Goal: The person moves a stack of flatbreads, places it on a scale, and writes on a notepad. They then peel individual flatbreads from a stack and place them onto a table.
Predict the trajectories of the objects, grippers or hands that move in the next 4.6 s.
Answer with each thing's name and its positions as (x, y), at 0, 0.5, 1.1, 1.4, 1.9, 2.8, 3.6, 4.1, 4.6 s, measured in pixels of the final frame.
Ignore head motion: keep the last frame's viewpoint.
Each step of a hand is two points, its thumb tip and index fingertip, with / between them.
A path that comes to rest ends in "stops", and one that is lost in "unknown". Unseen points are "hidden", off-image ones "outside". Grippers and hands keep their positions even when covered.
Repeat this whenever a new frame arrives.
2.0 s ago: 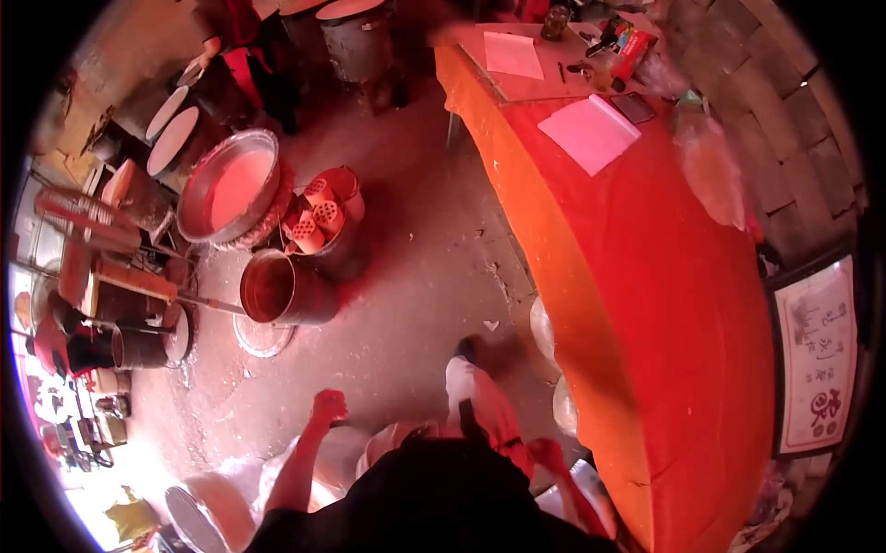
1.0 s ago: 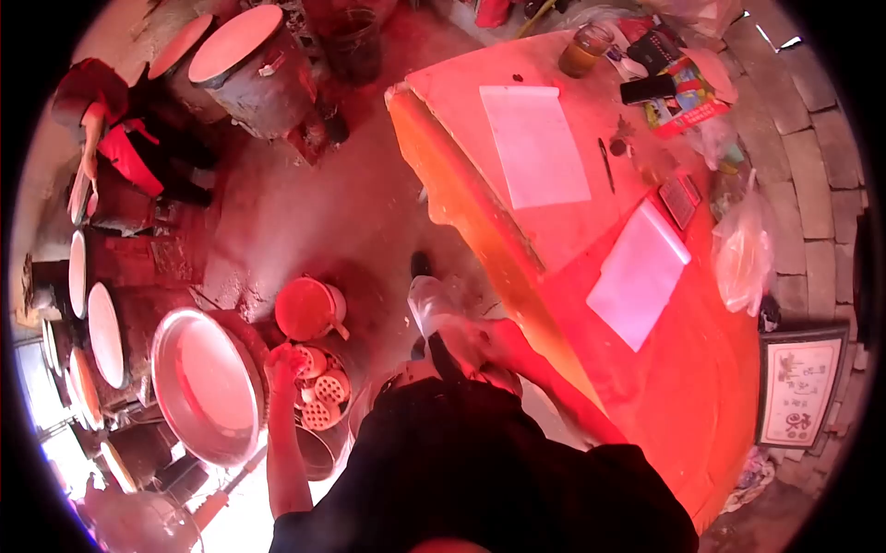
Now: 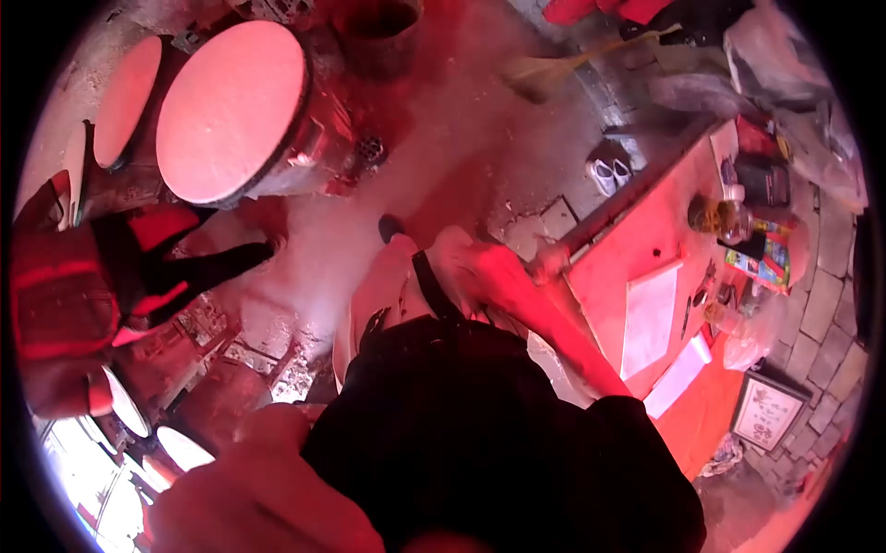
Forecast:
thin stack of round flatbreads: hidden hidden outside outside outside outside outside (313, 54) (358, 208)
right hand: (463, 276)/(464, 268) (466, 145)/(460, 136) outside outside outside outside unknown

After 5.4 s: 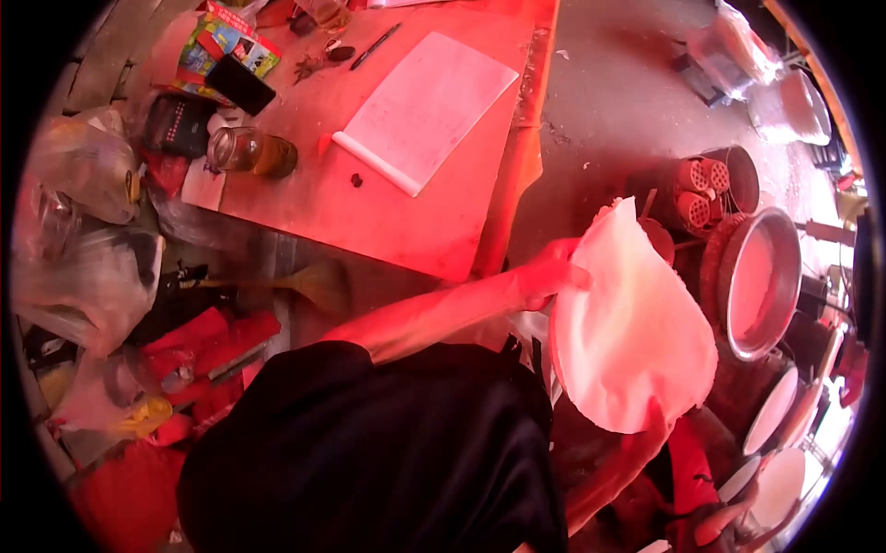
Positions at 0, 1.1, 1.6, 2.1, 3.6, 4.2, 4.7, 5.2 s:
thin stack of round flatbreads: (631, 326) (671, 156) (702, 80) (748, 64) (836, 189) (839, 251) (848, 307) (840, 401)
left hand: (591, 282)/(610, 257) (662, 87)/(662, 85) (707, 24)/(703, 25) (743, 22)/(740, 26) unknown
right hand: (654, 400)/(669, 379) (744, 166)/(738, 161) (761, 100)/(757, 99) (795, 79)/(790, 80) (850, 196)/(846, 203) (851, 250)/(845, 256) unknown

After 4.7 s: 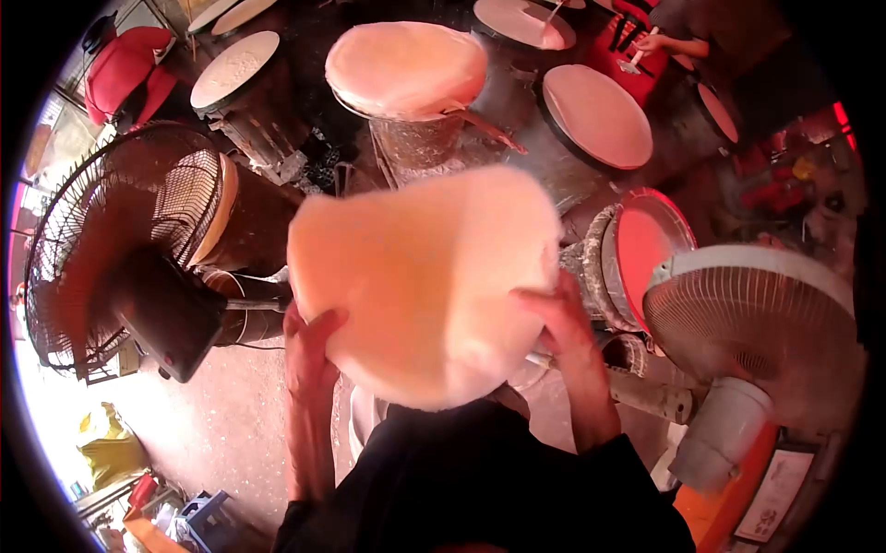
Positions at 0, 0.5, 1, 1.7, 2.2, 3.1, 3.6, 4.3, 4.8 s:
thin stack of round flatbreads: (425, 285) (412, 23) (410, 70) (408, 73) (408, 73) (408, 73) (408, 73) (408, 73) (402, 68)
thick stack of round flatbreads: (406, 69) (406, 69) (406, 69) (406, 69) (406, 69) (406, 69) (406, 69) (406, 69) (414, 26)
single thin round flatbread: (597, 116) (597, 116) (597, 116) (596, 108) (612, 45) (410, 61) (408, 67) (408, 67) hidden
left hand: (341, 313)/(339, 276) (316, 6)/outside (355, 88)/(355, 84) (377, 184)/(382, 183) (376, 185)/(379, 182) (381, 182)/(387, 182) (418, 151)/(426, 152) (354, 75)/(384, 86) (338, 68)/(370, 68)
right hand: (517, 293)/(510, 265) outside (483, 68)/(480, 68) (572, 107)/(573, 107) (630, 54)/(632, 51) (487, 50)/(487, 52) (490, 121)/(500, 133) (488, 110)/(494, 118) (499, 64)/(466, 80)

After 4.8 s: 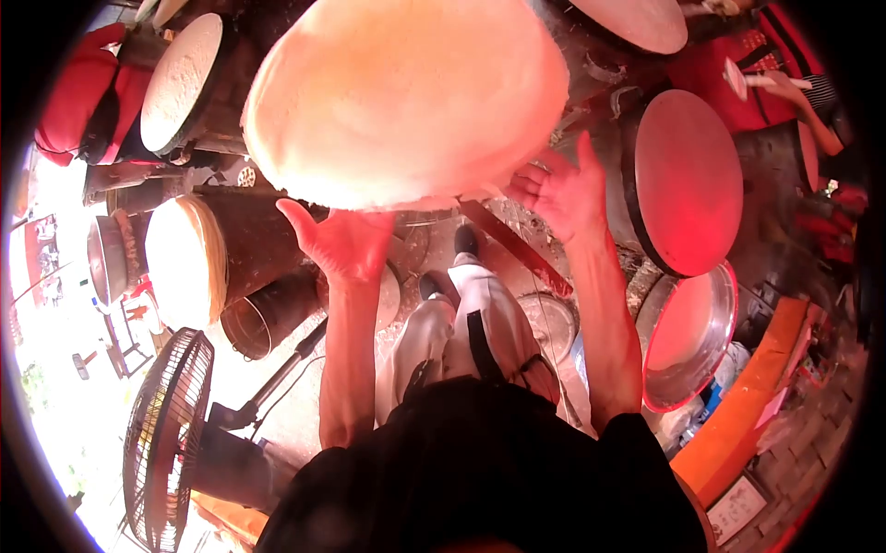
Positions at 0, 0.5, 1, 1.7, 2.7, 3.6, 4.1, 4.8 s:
thin stack of round flatbreads: (406, 100) (410, 101) (415, 106) (417, 130) (385, 394) (255, 471) (198, 463) (135, 406)
thick stack of round flatbreads: (406, 102) (410, 104) (415, 108) (417, 133) (387, 395) (256, 472) (198, 464) (135, 406)
left hand: (274, 209)/(339, 148) (262, 184)/(294, 144) (240, 135)/(272, 104) (206, 141)/(235, 106) (327, 452)/(336, 425) (264, 511)/(257, 499) unknown
right hand: (584, 132)/(520, 145) (587, 114)/(529, 99) (604, 83)/(548, 72) (656, 64)/(591, 32) (384, 386)/(367, 381) (207, 469)/(221, 471) (158, 455)/(170, 458) (106, 399)/(115, 403)

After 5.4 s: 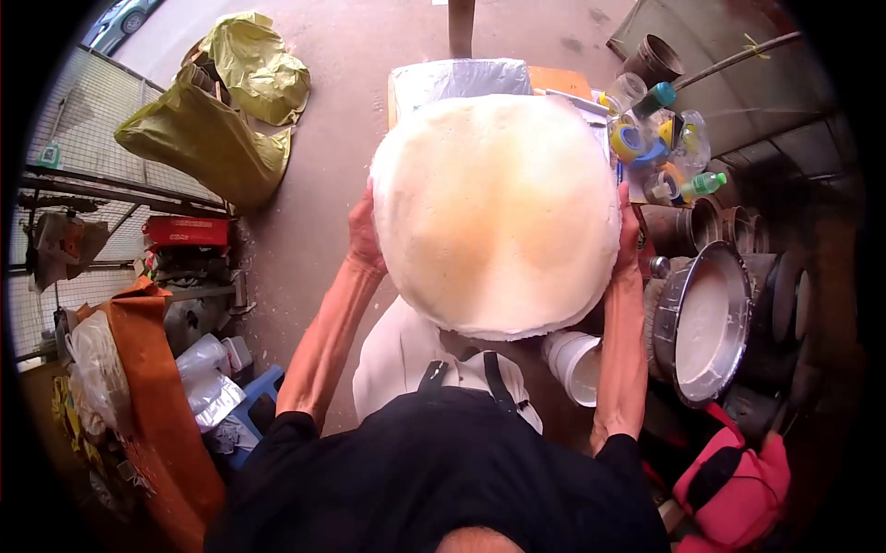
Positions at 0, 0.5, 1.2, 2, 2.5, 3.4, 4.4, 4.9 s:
thin stack of round flatbreads: (496, 216) (471, 133) (471, 133) (464, 135) (457, 155) (489, 467) outside outside
thick stack of round flatbreads: (496, 218) (471, 135) (471, 135) (463, 135) (455, 155) (489, 468) outside outside
left hand: (369, 185)/(397, 180) (355, 121)/(363, 125) (320, 204)/(334, 218) (381, 114)/(392, 124) (381, 103)/(392, 114) (540, 424)/(535, 409) outside outside
right hand: (625, 181)/(572, 172) (619, 137)/(599, 153) (553, 288)/(542, 303) (546, 128)/(542, 131) (538, 164)/(543, 168) outside/(475, 542) outside outside

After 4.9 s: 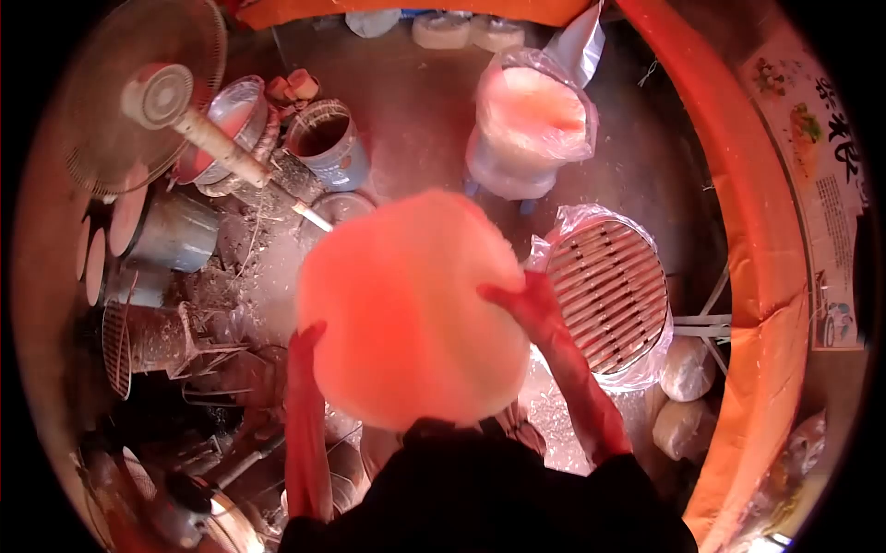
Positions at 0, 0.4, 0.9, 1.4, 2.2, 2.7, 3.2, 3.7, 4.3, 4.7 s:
thin stack of round flatbreads: (413, 310) (423, 132) (429, 32) outside outside outside outside outside hidden hidden
thick stack of round flatbreads: (413, 310) (423, 131) (429, 32) outside outside outside outside outside hidden hidden
left hand: (318, 325)/(331, 318) (353, 78)/(360, 89) outside outside outside outside outside outside outside outside
right hand: (486, 292)/(488, 280) (481, 66)/(483, 69) outside outside outside outside outside outside outside outside

